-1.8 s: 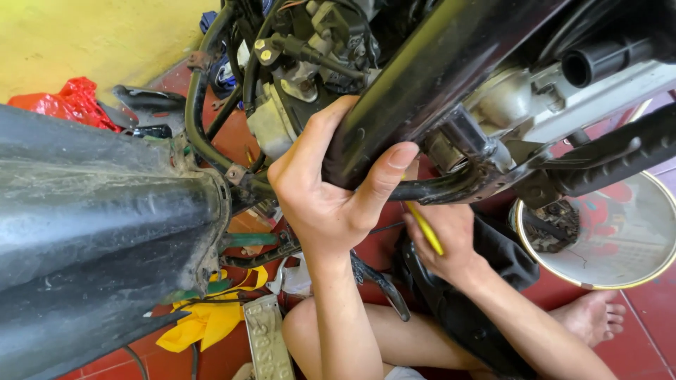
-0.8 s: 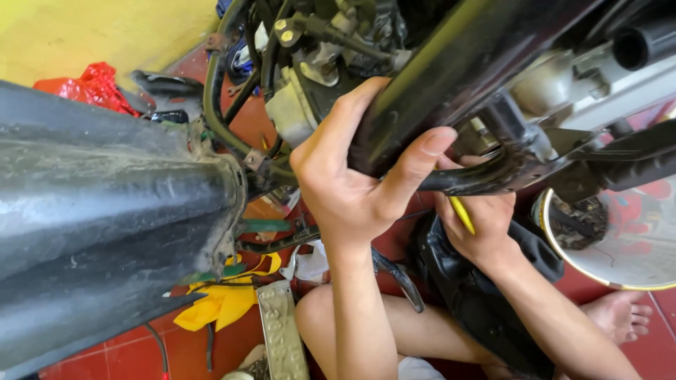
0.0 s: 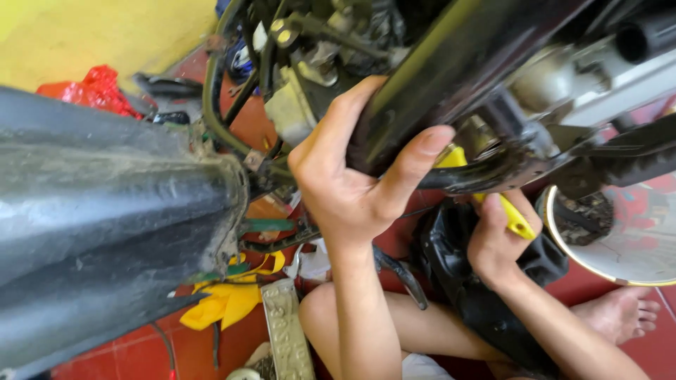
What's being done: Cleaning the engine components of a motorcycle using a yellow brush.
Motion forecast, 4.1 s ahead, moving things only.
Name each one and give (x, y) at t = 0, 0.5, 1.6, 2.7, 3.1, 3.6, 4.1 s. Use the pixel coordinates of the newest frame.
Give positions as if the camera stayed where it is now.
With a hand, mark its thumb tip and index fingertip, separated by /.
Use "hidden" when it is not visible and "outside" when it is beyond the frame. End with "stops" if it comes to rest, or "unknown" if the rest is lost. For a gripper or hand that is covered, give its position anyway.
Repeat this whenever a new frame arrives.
yellow-handled paintbrush: (481, 193) (466, 202) (475, 200) (506, 198) (474, 202) (494, 201) (501, 201)
right hand: (489, 200)/(460, 200) (486, 206)/(460, 203) (476, 210)/(463, 192) (514, 241)/(498, 220) (487, 227)/(471, 223) (498, 229)/(479, 217) (509, 238)/(484, 220)

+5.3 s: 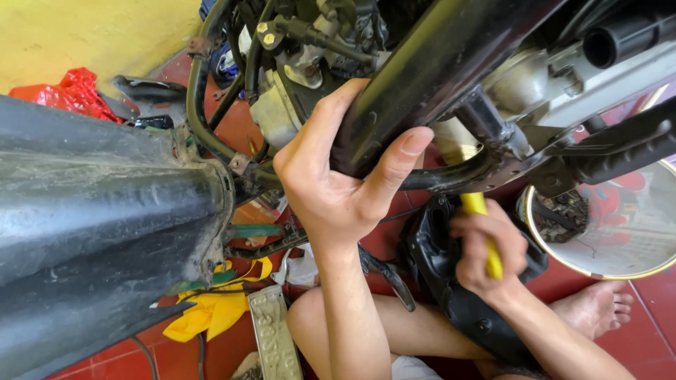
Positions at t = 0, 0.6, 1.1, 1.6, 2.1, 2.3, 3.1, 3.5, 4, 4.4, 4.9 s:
yellow-handled paintbrush: (472, 199) (483, 199) (466, 206) (452, 204) (484, 200) (456, 206) (449, 205) (482, 205) (465, 211) (452, 207) (453, 206)
left hand: (414, 135)/(370, 95) (415, 135)/(369, 96) (414, 135)/(369, 97) (414, 136)/(369, 97) (414, 137)/(370, 98) (413, 137)/(369, 97) (411, 135)/(369, 96) (371, 177)/(318, 123) (403, 189)/(402, 168) (398, 166)/(390, 139) (390, 156)/(386, 157)
right hand: (470, 229)/(453, 226) (481, 232)/(459, 228) (483, 236)/(464, 234) (464, 232)/(449, 234) (490, 229)/(470, 227) (473, 234)/(456, 235) (465, 232)/(450, 232) (483, 239)/(468, 236) (485, 253)/(479, 250) (469, 252)/(467, 247) (447, 245)/(453, 240)

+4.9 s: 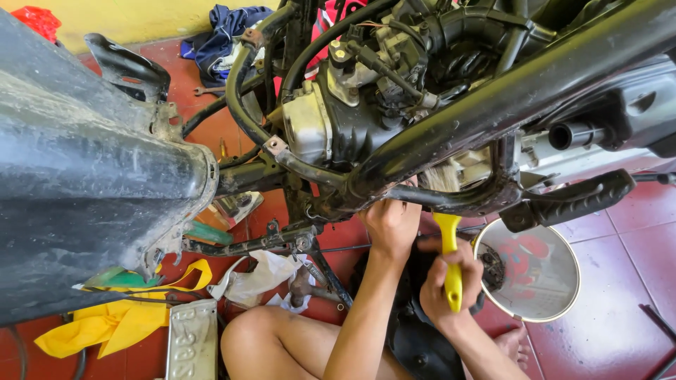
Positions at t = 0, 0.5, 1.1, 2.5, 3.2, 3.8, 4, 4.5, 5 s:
yellow-handled paintbrush: (447, 226) (447, 223) (443, 182) (450, 182) (472, 188) (465, 187) (459, 177) (449, 174) (446, 179)
left hand: (409, 172)/(412, 170) (410, 164)/(412, 180) (431, 162)/(425, 157) (429, 162)/(411, 134) (445, 165)/(416, 132) (431, 167)/(412, 134) (433, 172)/(413, 142) (420, 167)/(417, 150) (423, 167)/(417, 132)
right hand: (437, 257)/(440, 255) (437, 243)/(436, 227) (425, 216)/(434, 200) (425, 212)/(445, 184) (447, 226)/(456, 191) (442, 229)/(461, 189) (430, 211)/(459, 171) (426, 219)/(450, 188) (420, 220)/(431, 209)

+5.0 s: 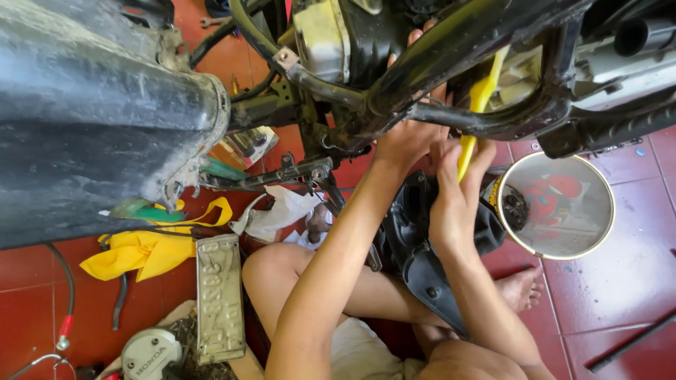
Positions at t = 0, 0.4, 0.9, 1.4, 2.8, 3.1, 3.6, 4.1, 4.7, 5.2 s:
yellow-handled paintbrush: (481, 97) (477, 89) (492, 99) (460, 151) (457, 147) (471, 147) (464, 147) (487, 145) (535, 181) (589, 157)
left hand: (453, 88)/(449, 42) (442, 104)/(439, 67) (430, 103)/(430, 68) (455, 86)/(452, 50) (433, 77)/(439, 55) (429, 88)/(437, 54) (434, 86)/(437, 54) (433, 91)/(438, 52) (472, 100)/(439, 54) (488, 106)/(439, 56)
right hand: (446, 146)/(460, 134) (447, 131)/(474, 103) (458, 150)/(497, 119) (441, 200)/(474, 164) (464, 189)/(479, 156) (465, 193)/(490, 162) (470, 187)/(487, 153) (481, 190)/(500, 154) (538, 223)/(556, 194) (609, 191)/(610, 154)

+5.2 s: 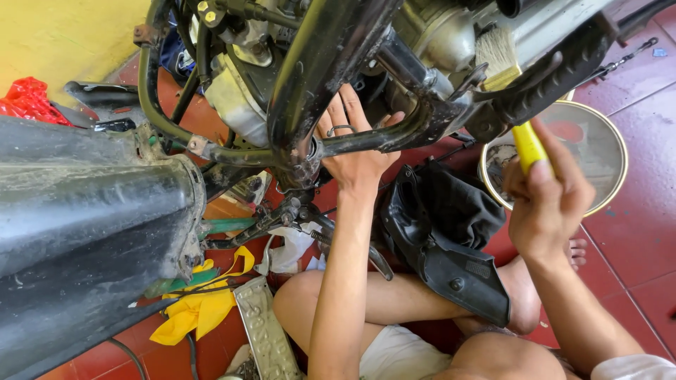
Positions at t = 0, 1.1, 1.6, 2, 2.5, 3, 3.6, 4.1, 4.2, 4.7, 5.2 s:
yellow-handled paintbrush: (523, 132) hidden (565, 40) outside outside (472, 47) (475, 51) (523, 64) (498, 26) (514, 29) (531, 14)
left hand: (403, 114)/(342, 82) (447, 78)/(451, 30) (431, 80)/(437, 66) (436, 83)/(422, 70) (433, 86)/(412, 71) (439, 88)/(413, 66) (425, 78)/(411, 66) (432, 78)/(408, 67) (423, 84)/(410, 74) (418, 81)/(411, 74) (424, 82)/(407, 75)

